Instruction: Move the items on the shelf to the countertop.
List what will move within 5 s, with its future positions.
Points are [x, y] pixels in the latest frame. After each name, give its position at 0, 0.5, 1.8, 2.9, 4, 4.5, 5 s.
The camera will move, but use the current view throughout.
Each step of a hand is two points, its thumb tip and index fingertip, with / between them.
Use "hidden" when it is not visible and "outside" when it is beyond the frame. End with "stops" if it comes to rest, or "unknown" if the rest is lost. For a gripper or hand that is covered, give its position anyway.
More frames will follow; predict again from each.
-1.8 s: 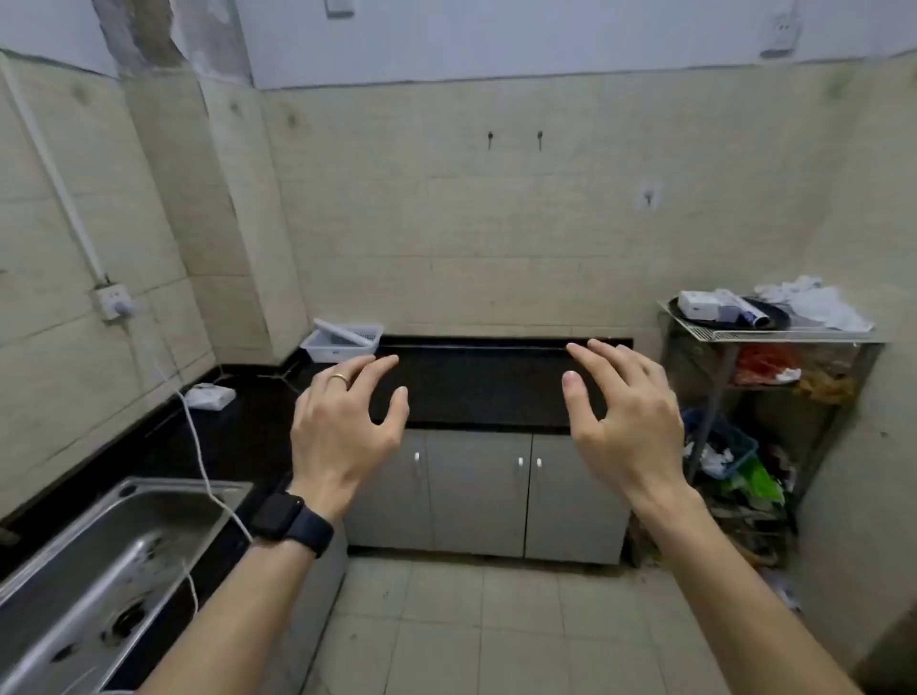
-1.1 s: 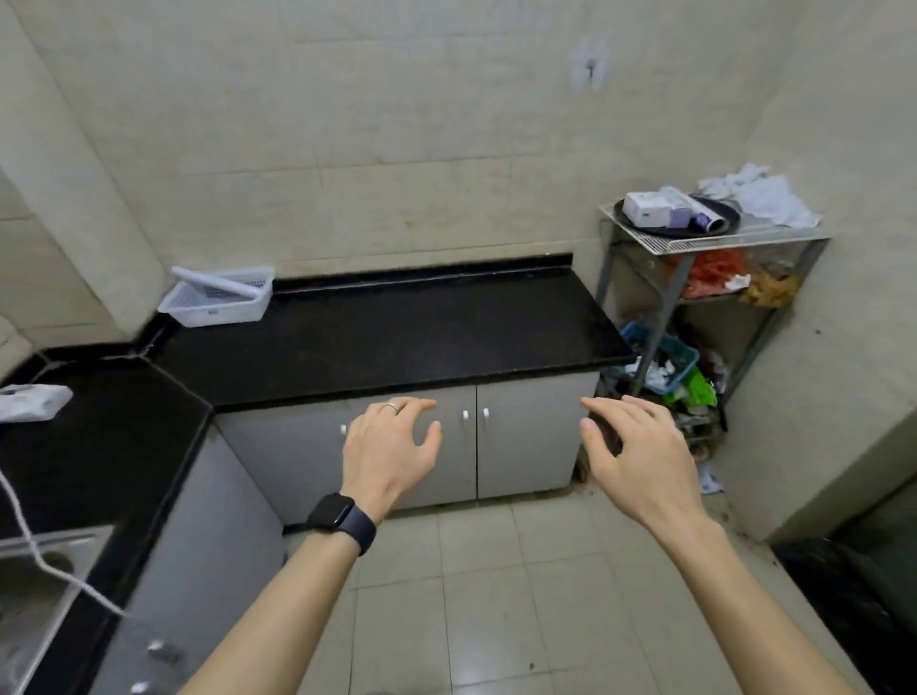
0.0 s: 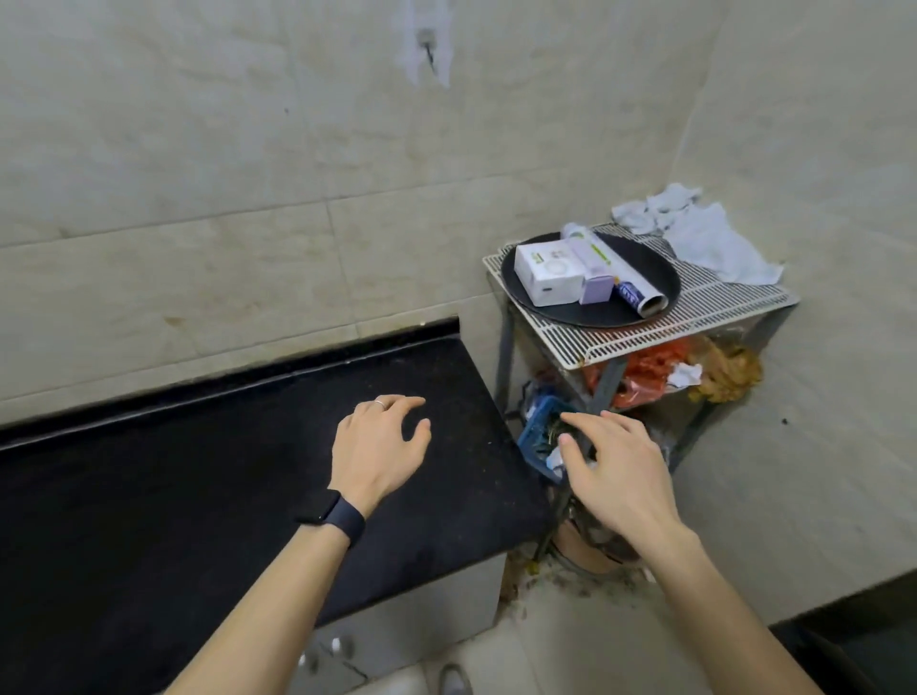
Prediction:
white tissue pack with printed logo: [547, 272] [547, 272] [544, 267] [311, 491] [267, 485] stops
purple and white carton: [589, 271] [589, 271] [579, 266] [391, 410] [320, 449] stops
long plastic wrap roll in printed packaging: [615, 269] [615, 269] [615, 269] [615, 269] [615, 269] [615, 269] [568, 288]
left hand: [424, 421]/[423, 401] [522, 284]/[514, 273] [556, 258]/[520, 241] [313, 488]/[281, 488] [365, 407]/[360, 382] [546, 288]/[535, 267] [536, 294]/[524, 282]
right hand: [568, 439]/[566, 416] [602, 304]/[610, 290] [583, 274]/[591, 264] [408, 420]/[397, 388] [434, 390]/[433, 362] [601, 259]/[614, 246] [564, 272]/[577, 271]

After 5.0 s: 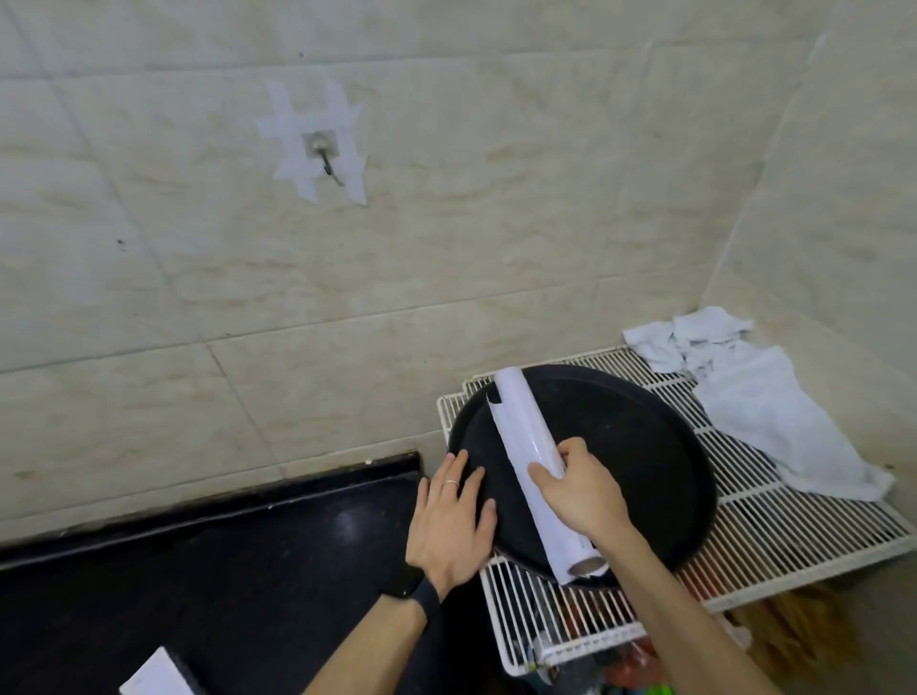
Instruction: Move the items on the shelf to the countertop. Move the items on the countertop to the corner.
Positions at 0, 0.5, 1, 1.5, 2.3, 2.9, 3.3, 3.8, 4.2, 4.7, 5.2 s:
purple and white carton: [162, 678] [162, 678] [162, 678] [162, 678] [162, 678] [162, 678] outside outside outside hidden outside
long plastic wrap roll in printed packaging: [545, 473] [542, 475] [544, 483] [347, 539] [243, 693] stops
left hand: [488, 495]/[478, 461] [487, 498]/[478, 461] [486, 495]/[478, 459] [248, 592]/[227, 554] outside outside outside outside unknown
right hand: [533, 464]/[554, 460] [544, 445]/[555, 444] [511, 475]/[536, 463] [344, 553]/[363, 518] outside/[283, 668] outside/[216, 648] outside/[151, 693] outside outside unknown

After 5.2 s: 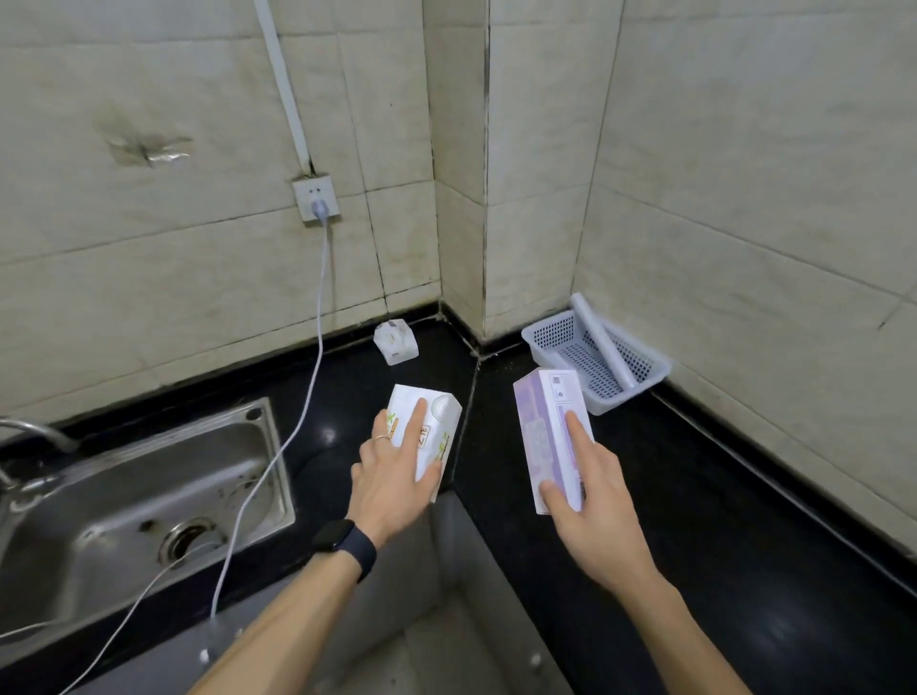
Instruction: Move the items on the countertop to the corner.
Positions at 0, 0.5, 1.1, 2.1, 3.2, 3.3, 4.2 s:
white tissue pack with printed logo: [421, 434] [432, 385] [427, 361] [423, 355] hidden hidden hidden
purple and white carton: [553, 437] [522, 381] [487, 379] [477, 370] hidden hidden hidden
left hand: [438, 458]/[417, 401] [443, 402]/[432, 364] [438, 379]/[428, 347] [442, 366]/[431, 341] outside outside outside
right hand: [550, 478]/[578, 412] [513, 401]/[535, 358] [476, 387]/[494, 363] [473, 370]/[492, 359] outside outside outside

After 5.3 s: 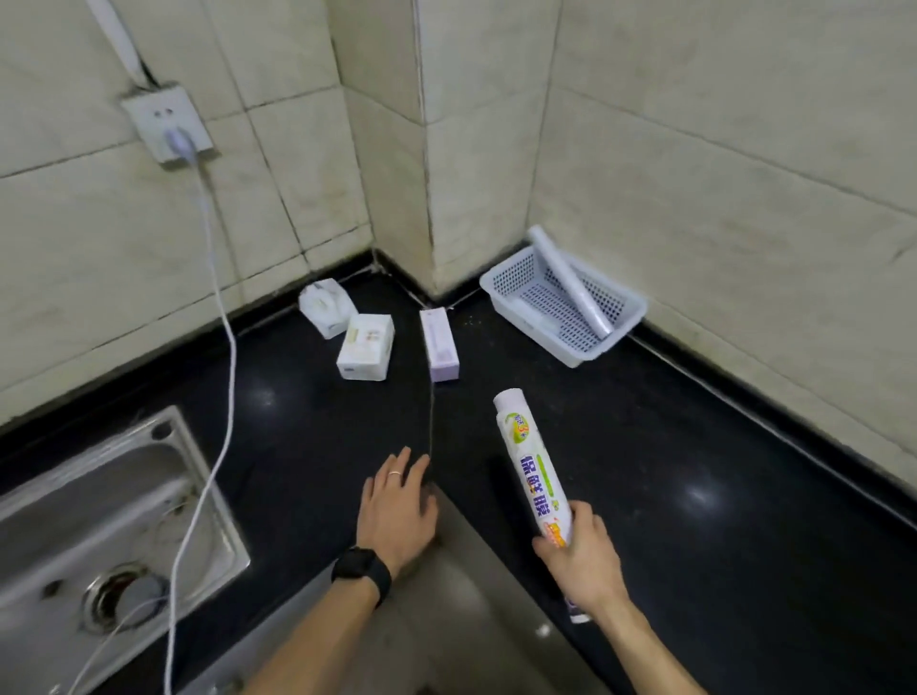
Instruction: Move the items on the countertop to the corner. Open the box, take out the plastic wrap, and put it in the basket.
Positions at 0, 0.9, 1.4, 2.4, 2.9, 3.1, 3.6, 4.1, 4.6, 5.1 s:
purple and white carton: [440, 344] [440, 344] [440, 344] [487, 393] [532, 451] [538, 434] [536, 417] [560, 418] [569, 421] [568, 426]
long plastic wrap roll in printed packaging: [540, 494] [487, 348] [479, 340] [495, 351] stops
left hand: [431, 493]/[422, 451] [421, 412]/[410, 386] [420, 418]/[408, 389] [492, 376]/[475, 367] [540, 449]/[569, 415] [574, 462]/[589, 408] [561, 448]/[589, 412] [556, 434]/[579, 397] [588, 439]/[594, 400] [564, 449]/[594, 391]
right hand: [537, 539]/[560, 513] [489, 387]/[508, 373] [463, 369]/[491, 348] [479, 418]/[500, 403] [574, 444]/[582, 433] [584, 438]/[586, 439] [580, 436]/[593, 429] [629, 437]/[616, 432] [600, 434]/[593, 428] [588, 448]/[600, 424]

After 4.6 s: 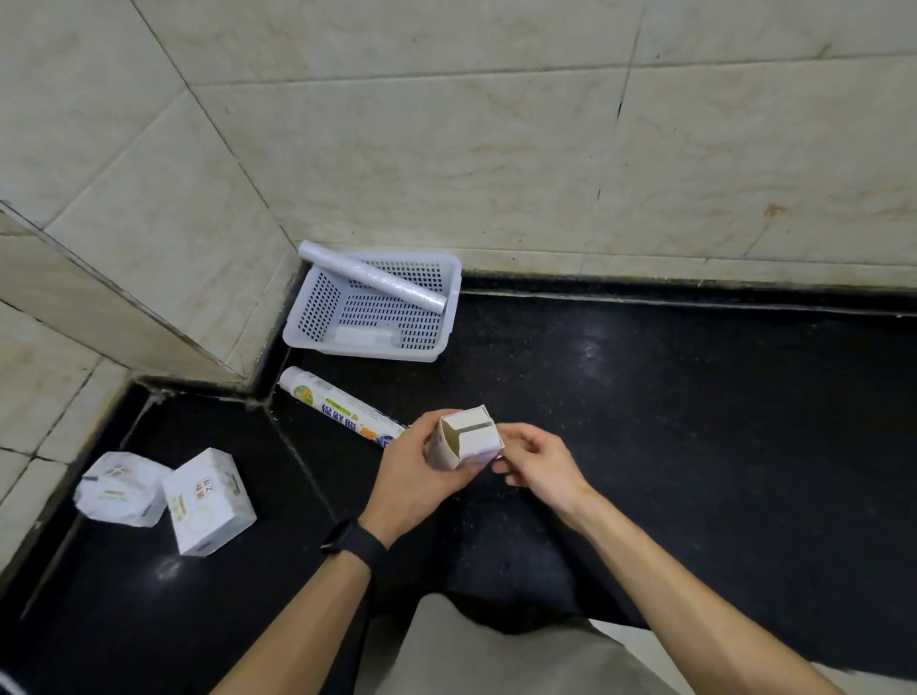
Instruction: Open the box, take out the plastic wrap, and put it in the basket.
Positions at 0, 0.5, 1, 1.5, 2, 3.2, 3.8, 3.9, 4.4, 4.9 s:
purple and white carton: [461, 440] [464, 446] [461, 464] [458, 466] [447, 475] [442, 438] [430, 437] [428, 438] [415, 435] [423, 437]
short clear plastic wrap roll: hidden hidden [483, 440] [486, 445] [479, 458] [472, 440] [469, 441] [468, 442] [473, 440] [483, 439]
left hand: [488, 464]/[468, 417] [474, 478]/[462, 407] [479, 477]/[459, 416] [484, 492]/[463, 406] [475, 493]/[465, 424] [466, 468]/[458, 410] [467, 464]/[462, 410] [467, 464]/[460, 412] [452, 462]/[450, 412] [457, 463]/[453, 410]
right hand: [496, 435]/[487, 432] [494, 464]/[489, 433] [512, 460]/[506, 453] [499, 464]/[507, 441] [485, 486]/[496, 430] [482, 448]/[484, 426] [470, 438]/[471, 440] [472, 442]/[471, 442] [504, 441]/[508, 399] [510, 437]/[500, 414]

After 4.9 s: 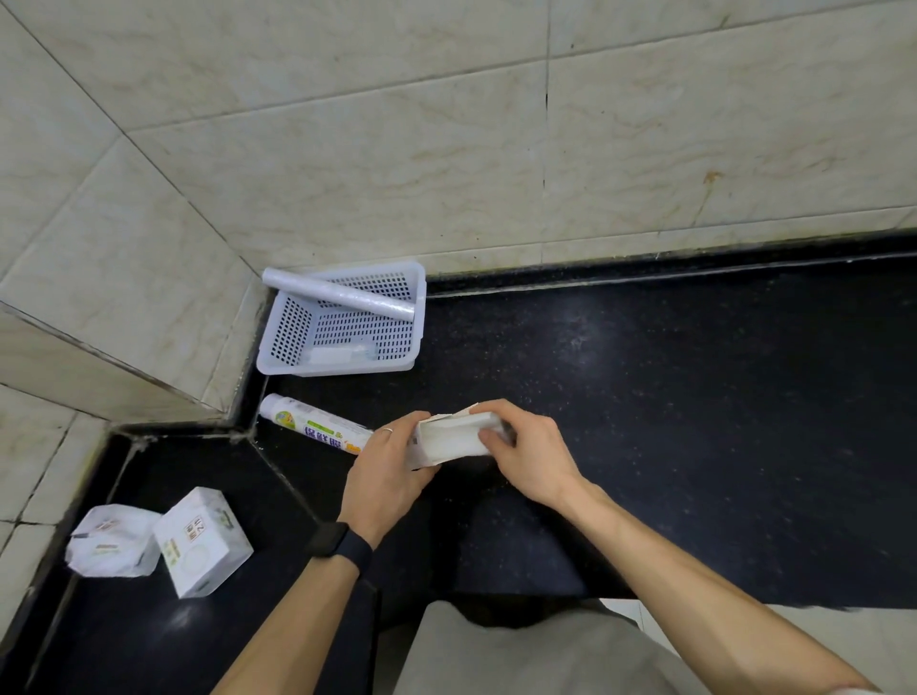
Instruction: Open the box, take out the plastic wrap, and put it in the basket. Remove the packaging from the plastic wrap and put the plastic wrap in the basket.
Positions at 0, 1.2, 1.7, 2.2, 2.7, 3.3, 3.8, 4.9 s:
purple and white carton: [408, 444] [447, 502] stops
short clear plastic wrap roll: [458, 437] [473, 428] [371, 401] [360, 338] [369, 354] [365, 352] [355, 348] [355, 348]
left hand: [438, 465]/[427, 414] [436, 427]/[435, 402] [336, 392]/[331, 369] [296, 356]/[269, 345] [300, 358]/[269, 345] [301, 358]/[271, 346] [284, 423]/[252, 410] [286, 455]/[281, 468]
right hand: [486, 431]/[472, 410] [501, 435]/[493, 414] [396, 396]/[390, 401] [379, 327]/[379, 332] [390, 342]/[395, 350] [378, 341]/[384, 346] [361, 384]/[360, 379] [378, 456]/[388, 444]

